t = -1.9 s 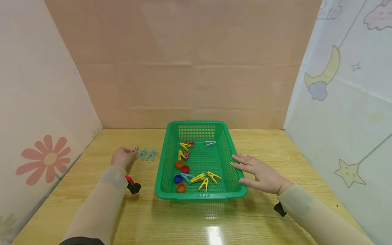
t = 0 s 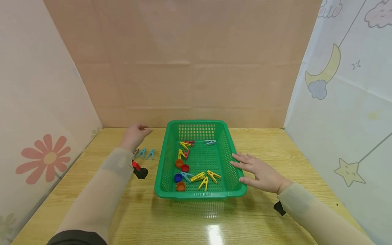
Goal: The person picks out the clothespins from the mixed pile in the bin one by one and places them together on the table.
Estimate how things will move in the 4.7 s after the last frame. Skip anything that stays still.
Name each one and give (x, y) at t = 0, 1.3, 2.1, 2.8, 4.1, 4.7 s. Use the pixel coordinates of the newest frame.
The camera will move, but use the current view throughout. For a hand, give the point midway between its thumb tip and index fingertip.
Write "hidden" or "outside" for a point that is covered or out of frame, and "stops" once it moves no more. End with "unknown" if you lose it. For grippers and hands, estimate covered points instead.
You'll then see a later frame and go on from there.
left hand: (151, 128) (196, 130) (216, 152) (215, 173) (214, 174) (210, 174)

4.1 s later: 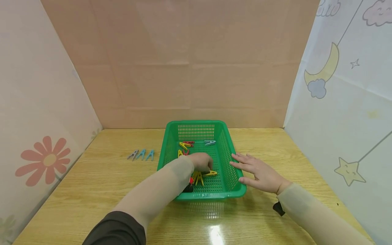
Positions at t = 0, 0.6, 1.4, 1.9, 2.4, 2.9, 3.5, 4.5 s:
yellow clothespin: (211, 174) (211, 171) (214, 155) (211, 144) (198, 138) (182, 133) (156, 130) (125, 148)
left hand: (213, 174) (209, 174) (215, 158) (211, 147) (199, 140) (182, 135) (154, 134) (126, 153)

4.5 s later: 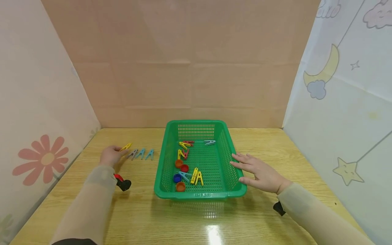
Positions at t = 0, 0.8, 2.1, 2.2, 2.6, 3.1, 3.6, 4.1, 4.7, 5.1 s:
yellow clothespin: (194, 176) (194, 176) (194, 176) (194, 176) (194, 176) (194, 176) (194, 176) (194, 176) (200, 169) (202, 164)
left hand: (126, 152) (128, 158) (148, 129) (152, 127) (174, 126) (203, 134) (210, 158) (199, 171) (201, 168) (203, 164)

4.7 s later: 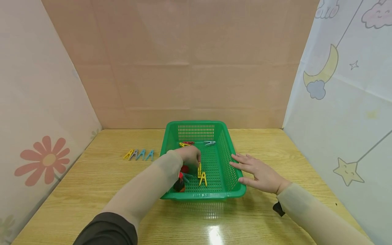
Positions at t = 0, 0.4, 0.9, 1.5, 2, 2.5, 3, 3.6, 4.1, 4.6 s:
yellow clothespin: (200, 169) (202, 165) (200, 167) (200, 169) (202, 167) (208, 160) (210, 153) (202, 142) (171, 133) (141, 134)
left hand: (201, 168) (203, 164) (196, 171) (201, 169) (200, 170) (206, 163) (209, 155) (199, 144) (168, 135) (139, 138)

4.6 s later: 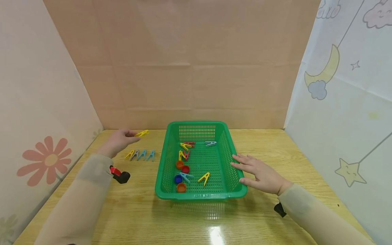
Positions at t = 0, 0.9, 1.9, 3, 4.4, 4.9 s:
yellow clothespin: (142, 134) (123, 150) (125, 154) hidden (125, 155) (125, 155)
left hand: (140, 138) (122, 156) (124, 160) (157, 126) (214, 160) (209, 175)

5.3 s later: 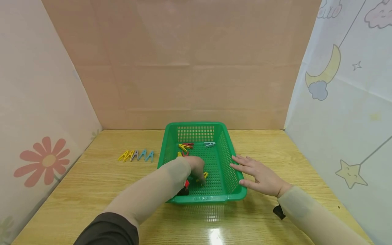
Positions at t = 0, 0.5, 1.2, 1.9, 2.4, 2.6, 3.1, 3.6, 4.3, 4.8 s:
yellow clothespin: (205, 176) (204, 174) (210, 154) (184, 129) (152, 124) (142, 127) (123, 138) (114, 149) (116, 152) (117, 154)
left hand: (206, 182) (201, 178) (209, 158) (182, 131) (151, 129) (141, 132) (122, 144) (114, 156) (115, 158) (116, 160)

